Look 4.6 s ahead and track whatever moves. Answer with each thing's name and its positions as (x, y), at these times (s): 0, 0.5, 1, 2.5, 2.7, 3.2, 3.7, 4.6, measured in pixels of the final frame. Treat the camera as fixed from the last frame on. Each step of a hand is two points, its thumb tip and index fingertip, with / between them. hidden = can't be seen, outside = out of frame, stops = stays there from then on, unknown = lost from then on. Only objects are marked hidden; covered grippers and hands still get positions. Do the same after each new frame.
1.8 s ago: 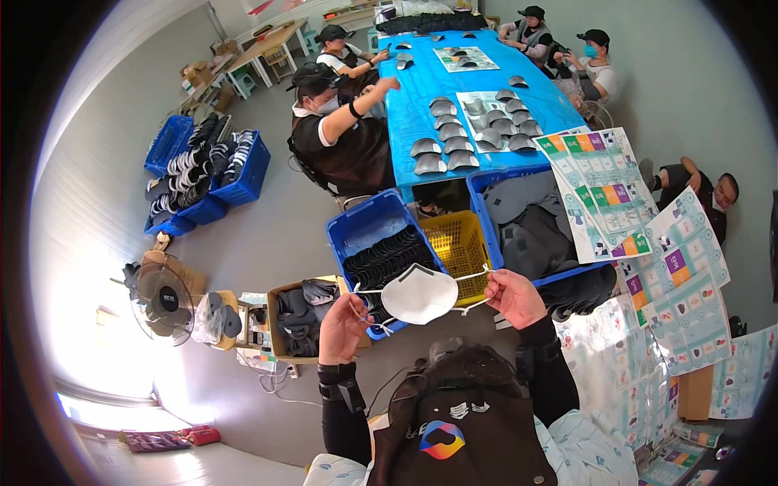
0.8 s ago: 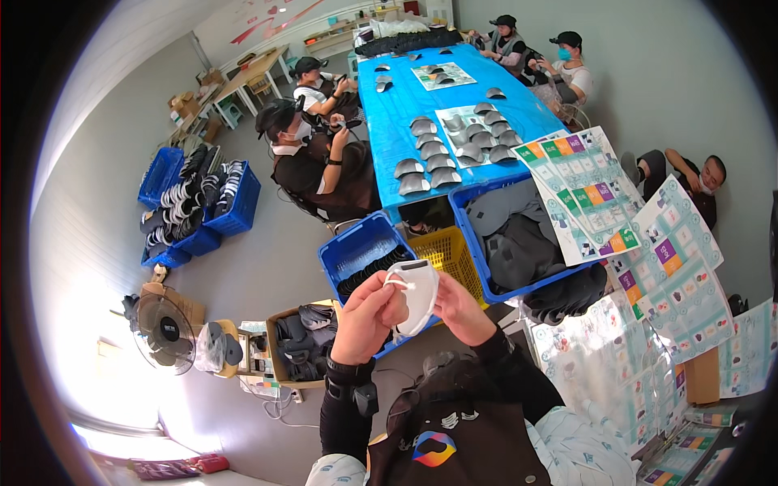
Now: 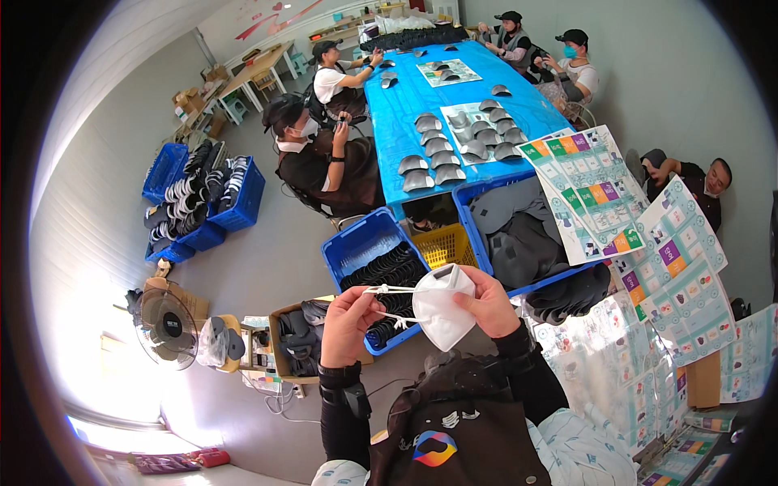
white face mask: (444, 306) (457, 295) (433, 324) (478, 288) (477, 289) (475, 293) (432, 324) (452, 446)
left hand: (365, 290)/(372, 289) (373, 295)/(381, 293) (440, 305)/(435, 287) (392, 296)/(402, 296) (390, 295)/(401, 296) (395, 296)/(406, 298) (423, 297)/(429, 295) unknown
right hand: (454, 289)/(448, 269) (478, 267)/(477, 271) (446, 299)/(450, 295) unknown

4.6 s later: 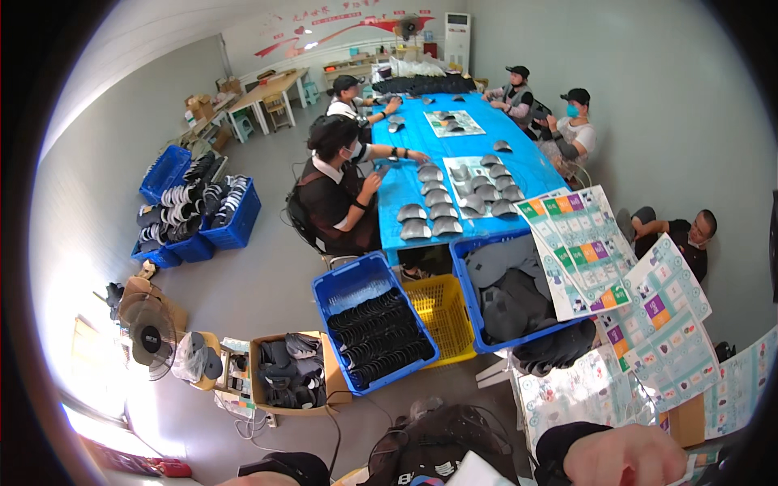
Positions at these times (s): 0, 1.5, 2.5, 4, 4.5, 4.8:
white face mask: (477, 473) (435, 370) (453, 387) hidden hidden hidden

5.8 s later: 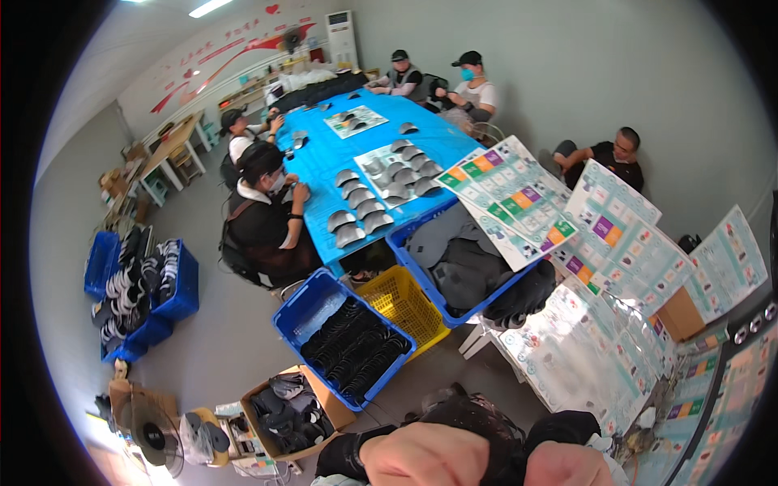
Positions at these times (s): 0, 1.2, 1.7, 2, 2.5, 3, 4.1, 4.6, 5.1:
printed picture-card sheet: hidden hidden hidden hidden (490, 194) (433, 262) (437, 264) (444, 259) (443, 257)
left hand: outside (371, 393)/(370, 395) (426, 344)/(426, 343) (417, 352)/(417, 352) (424, 338)/(425, 340) (412, 310)/(415, 304) (396, 313)/(396, 301) (409, 303)/(412, 299) (372, 332)/(383, 336)
right hand: outside (505, 310)/(502, 310) (529, 238)/(530, 240) (524, 231)/(524, 237) (504, 230)/(503, 225) (456, 329)/(452, 330) (521, 264)/(521, 259) (536, 302)/(538, 301) (542, 306)/(541, 312)

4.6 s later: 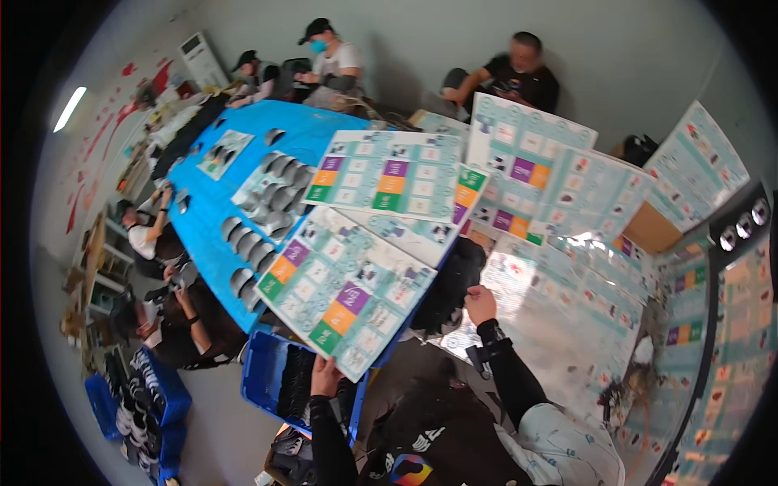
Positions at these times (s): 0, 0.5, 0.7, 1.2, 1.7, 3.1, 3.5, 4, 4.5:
black curved piece with white patch: hidden hidden hidden (495, 241) (380, 346) (383, 400) (392, 387) (401, 345) (358, 387)
stack of black curved pieces with white patch: hidden hidden hidden hidden (491, 304) (505, 262) (489, 248) (475, 238) (475, 238)
left hand: (330, 352)/(332, 344) (314, 390)/(326, 386) (317, 403)/(328, 399) (336, 406)/(342, 402) (394, 374)/(372, 347) (381, 406)/(367, 392) (390, 391)/(386, 379) (384, 360)/(369, 345) (356, 397)/(352, 388)
right hand: (467, 291)/(469, 288) (478, 287)/(481, 292) (481, 257)/(487, 261) (497, 235)/(500, 240) (411, 355)/(411, 348) (517, 260)/(524, 265) (492, 255)/(500, 257) (424, 324)/(412, 312) (368, 390)/(373, 376)

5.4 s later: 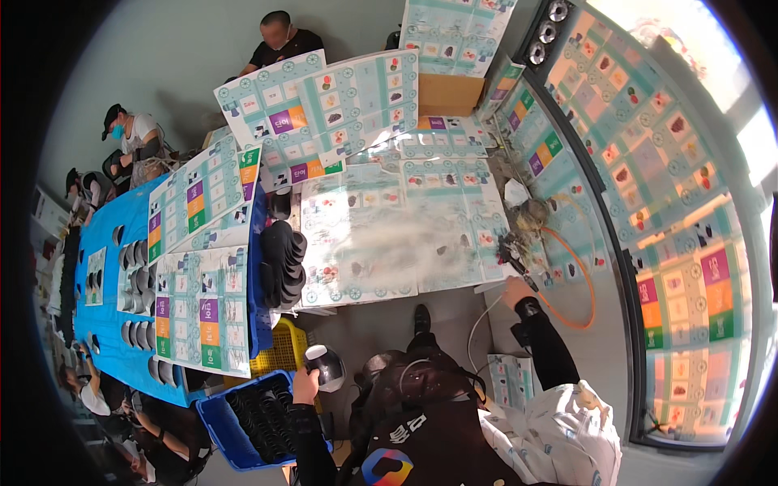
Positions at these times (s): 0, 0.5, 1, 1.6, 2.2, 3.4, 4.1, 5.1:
black curved piece with white patch: (325, 367) (380, 284) (401, 258) stops
spray gun with orange hose: (511, 259) (505, 254) (481, 249) (426, 248) (431, 249) (488, 255) (512, 260) (513, 265)
left hand: (316, 364)/(313, 365) (370, 288)/(365, 290) (393, 259)/(385, 256) (386, 265)/(383, 262) (396, 259)/(391, 257) (391, 330)/(386, 333) (383, 368)/(386, 377) (338, 390)/(334, 392)
right hand: (499, 290)/(504, 278) (504, 271)/(511, 251) (486, 259)/(480, 253) (434, 249)/(433, 249) (438, 251)/(437, 249) (491, 260)/(490, 255) (514, 273)/(514, 259) (500, 324)/(510, 328)

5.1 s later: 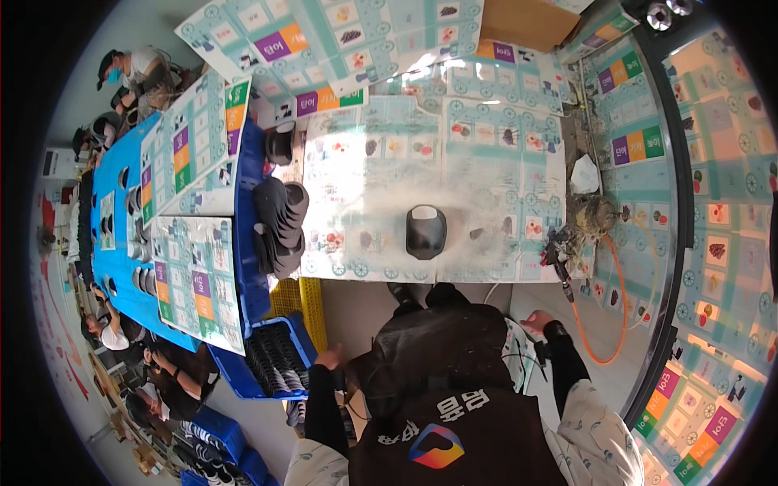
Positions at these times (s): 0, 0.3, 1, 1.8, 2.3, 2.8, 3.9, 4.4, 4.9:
black curved piece with white patch: (425, 232) (425, 232) (425, 232) (430, 233) (434, 232) (434, 232) (419, 231) (421, 232) (356, 242)
spray gun with orange hose: (556, 254) (550, 246) (552, 248) (451, 265) (466, 242) (466, 242) (433, 243) (465, 242) (519, 231)
left hand: (338, 344)/(335, 344) (343, 251)/(342, 248) (388, 237)/(384, 230) (414, 232)/(410, 221) (427, 235)/(419, 222) (426, 232)/(416, 222) (382, 228)/(381, 225) (400, 228)/(396, 229) (345, 230)/(335, 234)
right hand: (520, 317)/(528, 325) (549, 267)/(565, 249) (554, 261)/(565, 241) (458, 271)/(460, 267) (470, 257)/(473, 250) (468, 258)/(470, 252) (442, 250)/(440, 244) (478, 258)/(472, 245) (524, 249)/(513, 236)

